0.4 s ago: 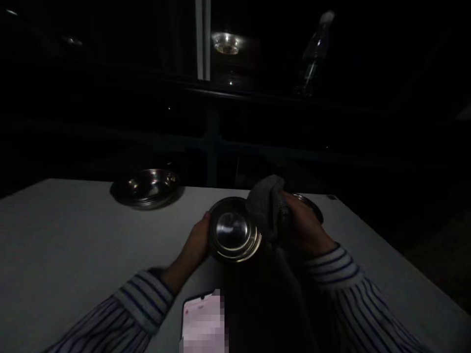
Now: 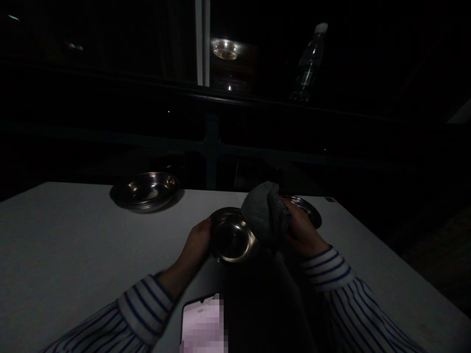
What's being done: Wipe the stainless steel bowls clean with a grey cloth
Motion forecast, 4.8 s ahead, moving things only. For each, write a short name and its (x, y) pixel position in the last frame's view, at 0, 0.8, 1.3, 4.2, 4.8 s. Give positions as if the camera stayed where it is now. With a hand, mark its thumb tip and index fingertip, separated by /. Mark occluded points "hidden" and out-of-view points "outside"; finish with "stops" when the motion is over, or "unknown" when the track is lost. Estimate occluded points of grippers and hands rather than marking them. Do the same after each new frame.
small stainless steel bowl: (234, 235) (234, 246) (234, 246) (223, 240) (220, 237)
grey cloth: (265, 213) (255, 222) (233, 220) (212, 232) (214, 231)
left hand: (214, 217)/(222, 220) (238, 226)/(232, 227) (226, 205)/(231, 213) (204, 222)/(215, 221) (201, 221)/(213, 221)
right hand: (274, 198)/(268, 202) (263, 209)/(253, 206) (240, 235)/(227, 214) (218, 241)/(212, 239) (219, 236)/(214, 235)

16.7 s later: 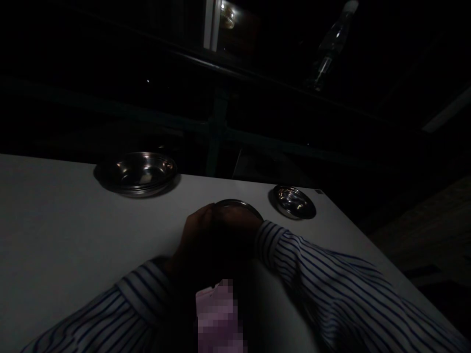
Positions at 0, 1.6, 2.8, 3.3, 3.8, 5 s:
left hand: (218, 211)/(226, 210) (213, 205)/(223, 207) (210, 204)/(213, 201) (213, 206)/(215, 201) (209, 205)/(214, 203) (214, 203)/(217, 202)

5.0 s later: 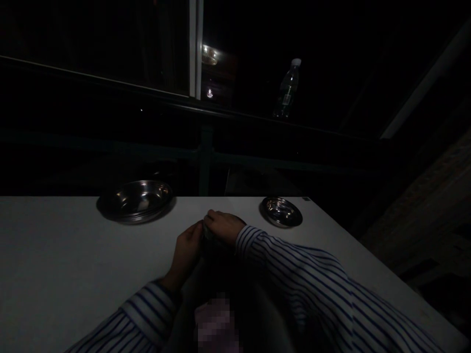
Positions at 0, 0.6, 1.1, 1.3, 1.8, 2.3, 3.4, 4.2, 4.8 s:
grey cloth: (211, 238) (223, 242) (234, 245) (237, 246) (230, 263) (218, 264) (213, 259) (221, 263) (244, 267)
left hand: (205, 224)/(209, 222) (204, 227)/(208, 222) (204, 226)/(207, 223) (203, 228)/(207, 224) (203, 241)/(205, 238) (201, 241)/(202, 238) (202, 241)/(204, 240) (204, 243)/(206, 239) (204, 241)/(201, 233)

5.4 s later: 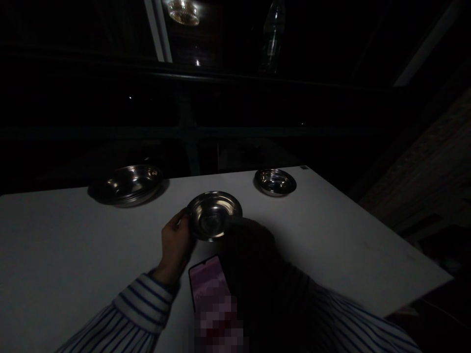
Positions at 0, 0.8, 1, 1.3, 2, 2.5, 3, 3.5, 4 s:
grey cloth: (238, 228) (238, 229) (242, 222) (245, 220) (244, 217) (242, 213) (241, 205) (214, 193) (200, 198)
right hand: (231, 245)/(227, 231) (232, 239)/(228, 231) (235, 240)/(230, 229) (238, 237)/(233, 229) (242, 232)/(236, 228) (241, 225)/(237, 226) (242, 211)/(239, 216) (220, 197)/(218, 201) (205, 201)/(204, 204)

